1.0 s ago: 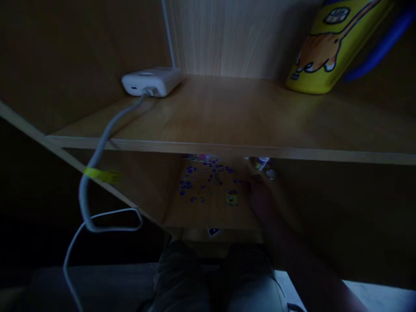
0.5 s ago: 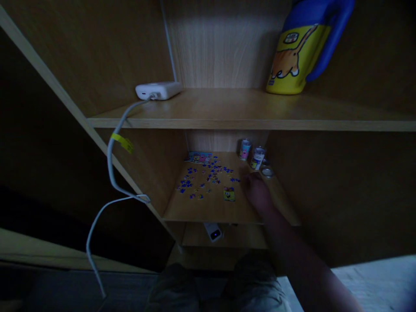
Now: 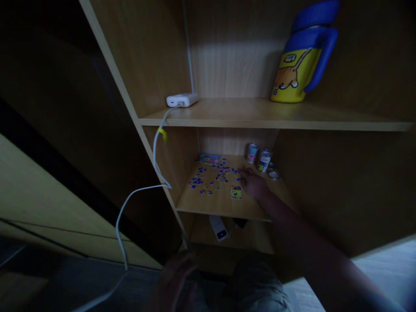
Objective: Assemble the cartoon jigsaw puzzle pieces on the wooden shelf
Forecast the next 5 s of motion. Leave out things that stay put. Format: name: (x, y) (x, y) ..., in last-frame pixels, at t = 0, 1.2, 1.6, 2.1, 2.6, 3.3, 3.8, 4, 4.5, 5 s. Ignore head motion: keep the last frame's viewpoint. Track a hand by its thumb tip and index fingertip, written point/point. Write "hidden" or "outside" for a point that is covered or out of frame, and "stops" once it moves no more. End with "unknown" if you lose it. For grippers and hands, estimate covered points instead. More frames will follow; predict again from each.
small multicolored puzzle piece: hidden hidden hidden hidden hidden (224, 180) (231, 183) (232, 185) stops
left hand: (187, 286)/(199, 267) (214, 182)/(220, 181) (212, 180)/(216, 179) (213, 178)/(217, 177) (217, 180)/(215, 180) (223, 179)/(224, 180) (231, 183)/(233, 186) (231, 183)/(233, 185) (231, 184)/(233, 186) (232, 186)/(233, 187)
right hand: (243, 180)/(239, 173) (248, 176)/(244, 175) (248, 175)/(245, 176) (248, 175)/(245, 175) (248, 175)/(245, 176) (239, 186)/(236, 188) stops

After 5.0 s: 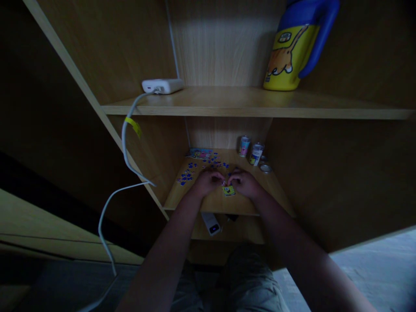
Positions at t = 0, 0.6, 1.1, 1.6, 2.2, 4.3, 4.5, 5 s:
left hand: (223, 182)/(225, 183) (204, 159)/(208, 164) (175, 157)/(187, 165) (181, 156)/(190, 165) (183, 153)/(195, 162) (202, 169)/(199, 168) (203, 170)/(201, 170) (218, 186)/(215, 188)
right hand: (233, 181)/(227, 185) (233, 180)/(227, 184) (233, 178)/(228, 181) (212, 191)/(197, 185) (211, 191)/(199, 186) (238, 169)/(240, 162) (238, 169)/(241, 163) (239, 173)/(240, 166)

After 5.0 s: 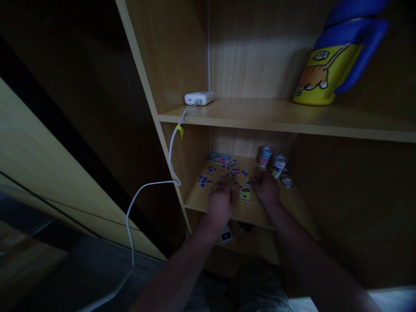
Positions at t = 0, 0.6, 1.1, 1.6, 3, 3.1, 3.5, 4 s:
left hand: (237, 192)/(235, 193) (204, 193)/(207, 181) (216, 182)/(212, 173) (224, 179)/(218, 170) (204, 179)/(208, 170) (205, 180)/(208, 174) (219, 177)/(218, 172) (217, 177)/(218, 174)
right hand: (259, 182)/(260, 175) (259, 182)/(258, 176) (262, 177)/(262, 175) (258, 183)/(255, 177) (251, 181)/(247, 178) stops

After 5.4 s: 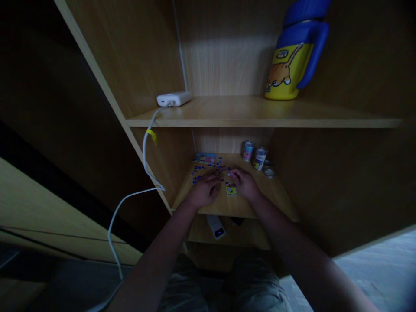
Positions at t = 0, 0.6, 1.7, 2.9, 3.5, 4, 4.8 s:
left hand: (216, 188)/(224, 182) (221, 188)/(223, 186) (221, 189)/(223, 187) (220, 189)/(222, 187) (197, 179)/(203, 172) (200, 175)/(204, 174) (202, 176)/(205, 175)
right hand: (231, 174)/(228, 175) (229, 177)/(226, 178) (229, 180)/(226, 180) (236, 181)/(228, 179) (246, 177)/(238, 174) (239, 178)/(236, 177) (247, 179)/(242, 176)

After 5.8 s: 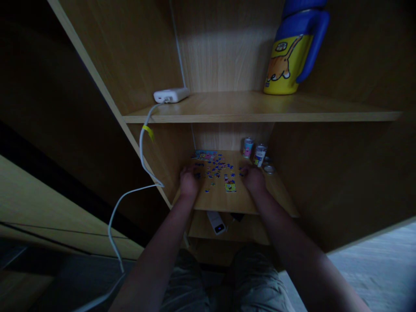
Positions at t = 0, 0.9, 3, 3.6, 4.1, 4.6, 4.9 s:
left hand: (193, 178)/(198, 168) (198, 175)/(202, 172) (200, 169)/(198, 170) (200, 169)/(200, 171) unknown

